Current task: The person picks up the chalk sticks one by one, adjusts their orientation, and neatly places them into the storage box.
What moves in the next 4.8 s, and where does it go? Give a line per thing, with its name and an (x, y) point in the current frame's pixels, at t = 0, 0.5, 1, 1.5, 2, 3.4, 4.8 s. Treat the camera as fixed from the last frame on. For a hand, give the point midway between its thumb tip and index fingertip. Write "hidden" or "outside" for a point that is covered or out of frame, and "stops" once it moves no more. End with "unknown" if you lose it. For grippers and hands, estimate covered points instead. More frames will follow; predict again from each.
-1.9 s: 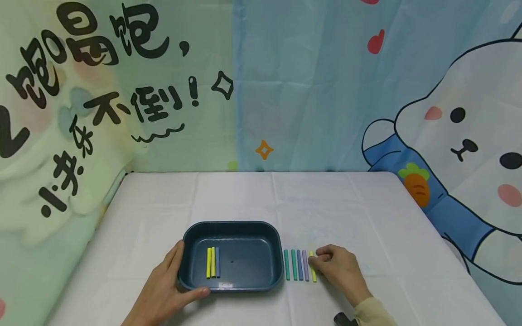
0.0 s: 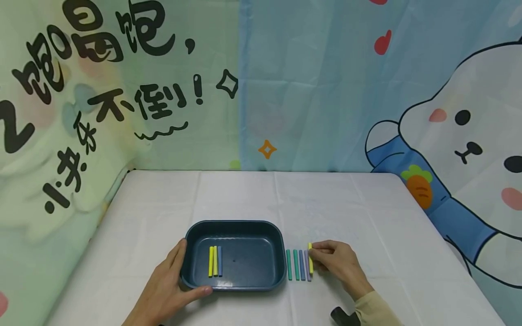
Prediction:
yellow chalk stick: (311, 258) (299, 249) (283, 243) (267, 243) (254, 244) (229, 256) (225, 261)
right hand: (324, 243) (313, 234) (299, 228) (282, 228) (271, 230) (248, 243) (246, 241)

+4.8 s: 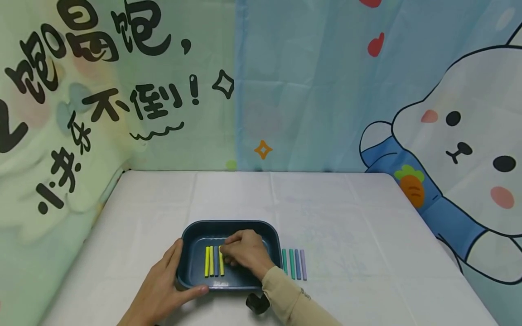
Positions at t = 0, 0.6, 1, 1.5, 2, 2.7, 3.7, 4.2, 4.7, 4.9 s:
purple chalk stick: (303, 264) (303, 264) (303, 264) (303, 264) (303, 264) (303, 265) (302, 263) (301, 258) (295, 250) (291, 247)
right hand: (242, 241) (256, 233) (282, 225) (314, 226) (319, 238) (319, 247) (317, 245) (315, 241) (309, 233) (304, 230)

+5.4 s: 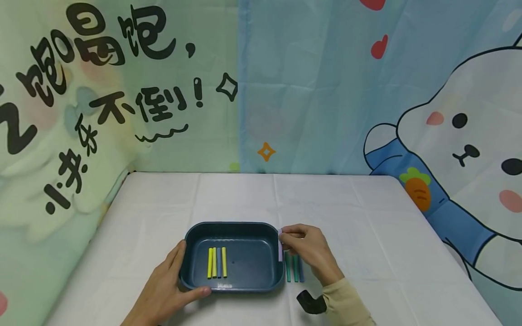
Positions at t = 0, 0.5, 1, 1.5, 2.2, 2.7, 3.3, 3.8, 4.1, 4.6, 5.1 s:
purple chalk stick: (280, 245) (265, 245) (250, 247) (240, 252) (232, 253) (232, 258) (229, 260) stops
right hand: (296, 228) (282, 227) (269, 229) (259, 235) (251, 238) (251, 243) (249, 247) (248, 246) (249, 247) (248, 244) (253, 237)

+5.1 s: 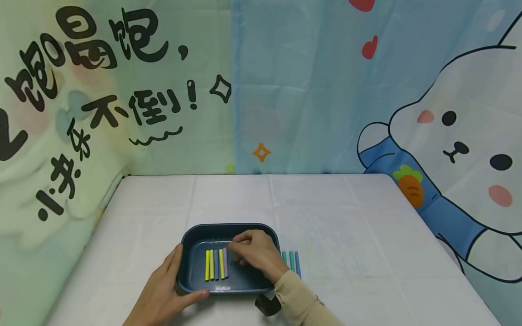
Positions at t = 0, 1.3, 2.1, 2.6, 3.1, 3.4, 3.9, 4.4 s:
blue chalk stick: (298, 264) (298, 264) (298, 264) (298, 266) (298, 267) (299, 265) (300, 259) (298, 252)
right hand: (250, 238) (298, 223) (314, 244) (314, 251) (313, 252) (313, 251) (315, 244) (312, 237)

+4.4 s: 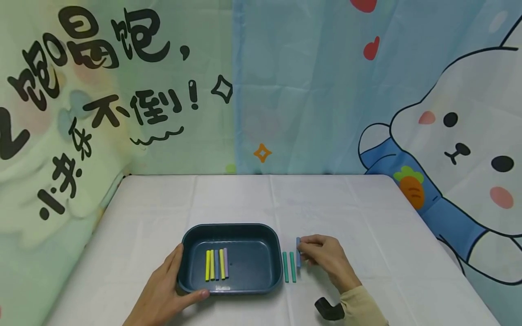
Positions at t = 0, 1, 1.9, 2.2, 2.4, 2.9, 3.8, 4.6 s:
blue chalk stick: (299, 253) (276, 246) (256, 247) (250, 248) (246, 248) (240, 250) (231, 261) (229, 262)
right hand: (313, 238) (292, 231) (274, 232) (268, 233) (265, 233) (260, 235) (251, 247) (249, 249)

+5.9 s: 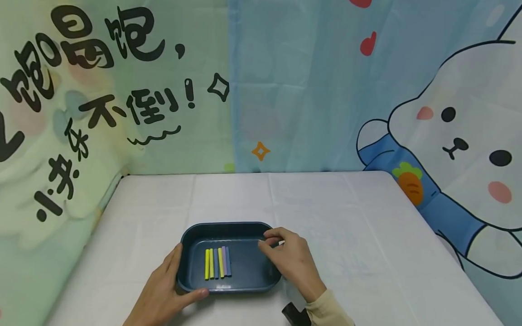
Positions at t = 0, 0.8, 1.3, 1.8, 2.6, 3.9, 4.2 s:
green chalk stick: (288, 266) (288, 266) (292, 264) (292, 263) (290, 250) (250, 240) (242, 243)
right hand: (278, 233) (308, 240) (307, 248) (309, 249) (305, 237) (270, 225) (263, 228)

